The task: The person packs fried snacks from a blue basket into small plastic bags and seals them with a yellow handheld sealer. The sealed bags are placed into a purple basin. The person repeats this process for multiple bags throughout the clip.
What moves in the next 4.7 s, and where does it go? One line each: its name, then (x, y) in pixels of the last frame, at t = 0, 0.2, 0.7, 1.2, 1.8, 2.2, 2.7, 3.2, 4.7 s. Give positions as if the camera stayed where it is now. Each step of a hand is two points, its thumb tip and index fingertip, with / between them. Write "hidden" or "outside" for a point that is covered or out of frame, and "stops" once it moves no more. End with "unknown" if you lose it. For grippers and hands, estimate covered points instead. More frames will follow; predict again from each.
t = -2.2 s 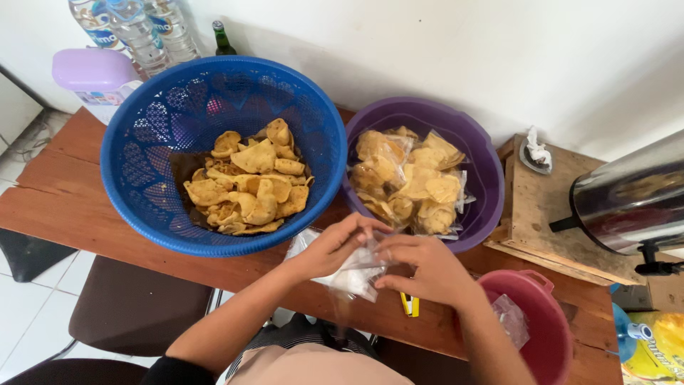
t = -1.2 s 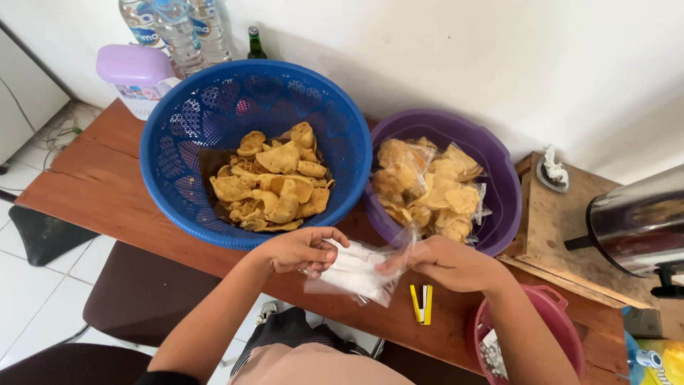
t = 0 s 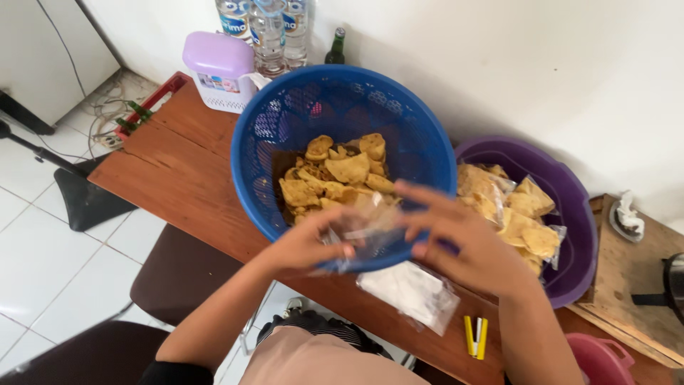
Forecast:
small clear plastic bag: (358, 230) (297, 184) (278, 160) (275, 163) (331, 182) (357, 188) (357, 187) (359, 181) (388, 195)
large oblong fried cracker: hidden hidden hidden (363, 177) (419, 156) (440, 163) (437, 186) (434, 183) (402, 177)
left hand: (353, 255)/(363, 221) (305, 191)/(309, 164) (282, 171)/(286, 152) (280, 173)/(281, 153) (339, 199)/(335, 160) (363, 213)/(358, 162) (367, 216)/(364, 154) (376, 211)/(374, 155) (403, 181)/(404, 175)
right hand: (414, 250)/(400, 225) (400, 168)/(392, 156) (373, 212)/(368, 201) (383, 171)/(379, 165) (448, 148)/(443, 136) (470, 156)/(466, 144) (466, 172)/(456, 162) (464, 173)/(457, 167) (430, 171)/(433, 151)

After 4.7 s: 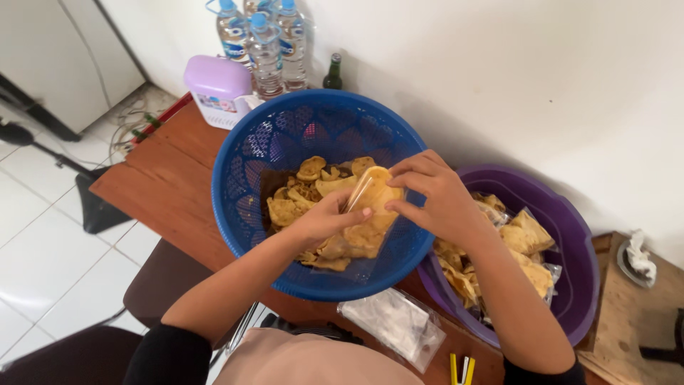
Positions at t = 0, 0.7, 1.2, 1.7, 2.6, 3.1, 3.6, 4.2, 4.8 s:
small clear plastic bag: (351, 227) (360, 251) (327, 255) (277, 238) (236, 223) (228, 137) (244, 153) (234, 162) (232, 162)
large oblong fried cracker: (366, 209) (369, 237) (332, 252) (278, 239) (238, 230) (221, 136) (232, 144) (225, 155) (224, 153)
left hand: (370, 212)/(376, 205) (359, 221)/(367, 203) (348, 218)/(362, 199) (302, 184)/(316, 199) (263, 157)/(295, 164) (226, 157)/(244, 119) (224, 144)/(261, 139) (201, 156)/(238, 145) (195, 156)/(241, 142)
right hand: (388, 206)/(392, 186) (396, 234)/(395, 205) (365, 240)/(365, 233) (304, 231)/(315, 221) (268, 205)/(282, 199) (275, 158)/(284, 167) (284, 182)/(289, 186) (279, 214)/(276, 202) (321, 212)/(322, 199)

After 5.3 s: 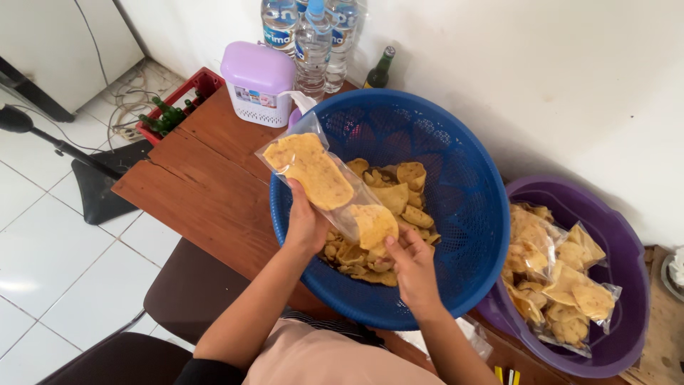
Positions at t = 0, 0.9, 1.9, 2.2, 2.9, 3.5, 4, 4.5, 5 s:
small clear plastic bag: (321, 180) (332, 183) (340, 189) (344, 195) (359, 216) (355, 214) (383, 221) (372, 275) (379, 276)
large oblong fried cracker: (310, 170) (326, 180) (334, 179) (338, 183) (344, 203) (337, 201) (377, 223) (365, 289) (373, 295)
smaller rounded fried cracker: (375, 227) (377, 232) (370, 232) (373, 234) (392, 242) (378, 225) (399, 212) (385, 254) (391, 258)
left hand: (288, 178)/(326, 162) (321, 191)/(340, 176) (348, 216)/(374, 191) (351, 219)/(372, 200) (336, 207)/(354, 180) (338, 193)/(356, 188) (353, 215)/(375, 233) (385, 241)/(391, 236) (389, 226)/(391, 223)
right hand: (388, 238)/(383, 223) (392, 247)/(386, 224) (381, 254)/(393, 236) (384, 254)/(391, 234) (415, 245)/(407, 233) (391, 259)/(408, 225) (429, 225)/(425, 211) (403, 246)/(399, 237) (417, 237)/(404, 229)

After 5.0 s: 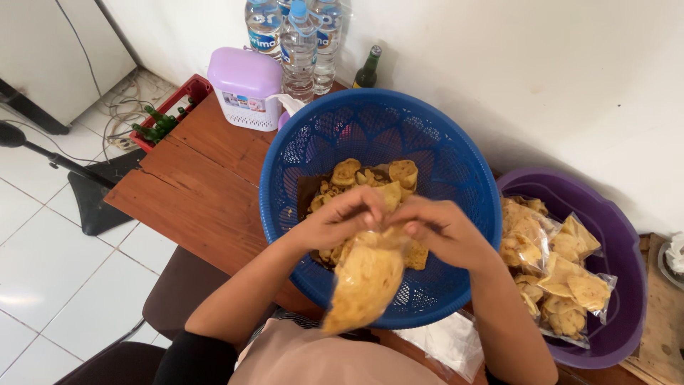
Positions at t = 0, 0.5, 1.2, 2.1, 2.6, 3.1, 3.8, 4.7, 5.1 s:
small clear plastic bag: (367, 273) (363, 261) (383, 277) (359, 272) (372, 278) (350, 283) (367, 285) (364, 289) (380, 281)
large oblong fried cracker: (361, 292) (355, 275) (382, 295) (355, 285) (371, 295) (341, 298) (361, 305) (358, 304) (372, 300)
smaller rounded fried cracker: (377, 255) (376, 251) (383, 257) (373, 251) (375, 253) (363, 264) (377, 269) (375, 279) (389, 276)
left hand: (375, 223)/(377, 220) (365, 212)/(365, 216) (373, 239)/(380, 232) (368, 225)/(369, 229) (365, 225)/(365, 229) (374, 225)/(373, 228) (362, 225)/(374, 196) (371, 249)/(386, 255) (349, 252)/(395, 229)
right hand: (403, 233)/(390, 225) (401, 240)/(396, 219) (406, 259)/(409, 242) (382, 261)/(395, 249) (389, 253)/(397, 247) (388, 255)/(398, 253) (410, 249)/(412, 249) (402, 268)/(396, 254) (413, 254)/(414, 250)

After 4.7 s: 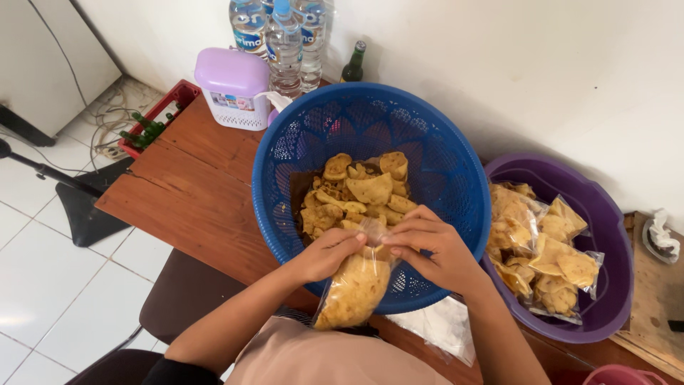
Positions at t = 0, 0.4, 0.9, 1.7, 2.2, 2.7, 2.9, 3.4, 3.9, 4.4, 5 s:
small clear plastic bag: (356, 278) (370, 268) (376, 240) (356, 281) (360, 269) (378, 245) (382, 251) (392, 294) (390, 301) (363, 273) (361, 288)
large oblong fried cracker: (351, 293) (363, 287) (368, 267) (342, 301) (347, 295) (358, 267) (360, 274) (367, 305) (367, 312) hidden hidden
smaller rounded fried cracker: (367, 267) (379, 263) (378, 224) (366, 264) (365, 254) (390, 233) (391, 240) (400, 287) (401, 298) (367, 268) (363, 286)
left hand: (361, 238)/(377, 245) (338, 241)/(384, 217) (382, 261)/(372, 216) (341, 252)/(369, 249) (340, 261)/(381, 259) (342, 267)/(373, 244) (351, 293)/(369, 260) (360, 340)/(382, 317) (358, 348)/(373, 325) (355, 299)/(373, 240) (357, 312)/(381, 278)
right hand: (391, 254)/(385, 241) (401, 240)/(402, 236) (416, 221)/(411, 190) (383, 280)/(384, 262) (383, 261)/(380, 209) (387, 250)/(384, 219) (386, 263)/(376, 227) (395, 315)/(371, 284) (396, 328)/(370, 294) (385, 293)/(381, 249) (383, 289)/(375, 272)

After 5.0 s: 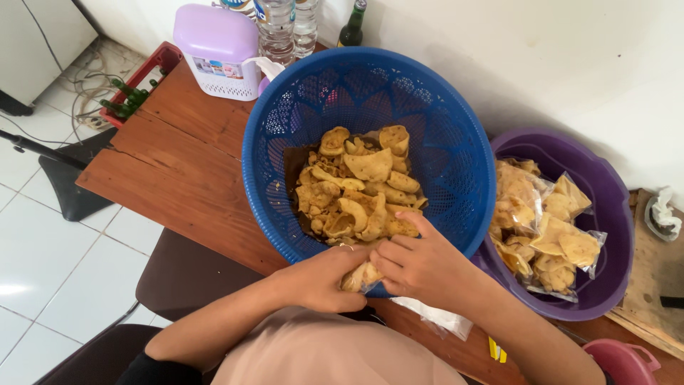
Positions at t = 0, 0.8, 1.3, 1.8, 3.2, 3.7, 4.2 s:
small clear plastic bag: (363, 275) (380, 255) (374, 253) (379, 261) (384, 265) (423, 302) (471, 317)
large oblong fried cracker: hidden (358, 272) (354, 275) (354, 279) (357, 290) (405, 319) (452, 331)
smaller rounded fried cracker: (366, 273) (406, 246) (393, 238) (396, 248) (401, 251) (443, 286) (488, 305)
left hand: (359, 300)/(384, 263) (343, 257)/(386, 246) (354, 242)/(386, 235) (355, 245)/(386, 240) (355, 234)/(400, 246) (420, 267)/(459, 279) (477, 291)/(497, 287)
right hand: (386, 275)/(378, 258) (414, 240)/(415, 191) (411, 219)/(405, 199) (412, 220)/(400, 210) (419, 235)/(408, 214) (464, 282)/(460, 263) (512, 307)/(496, 298)

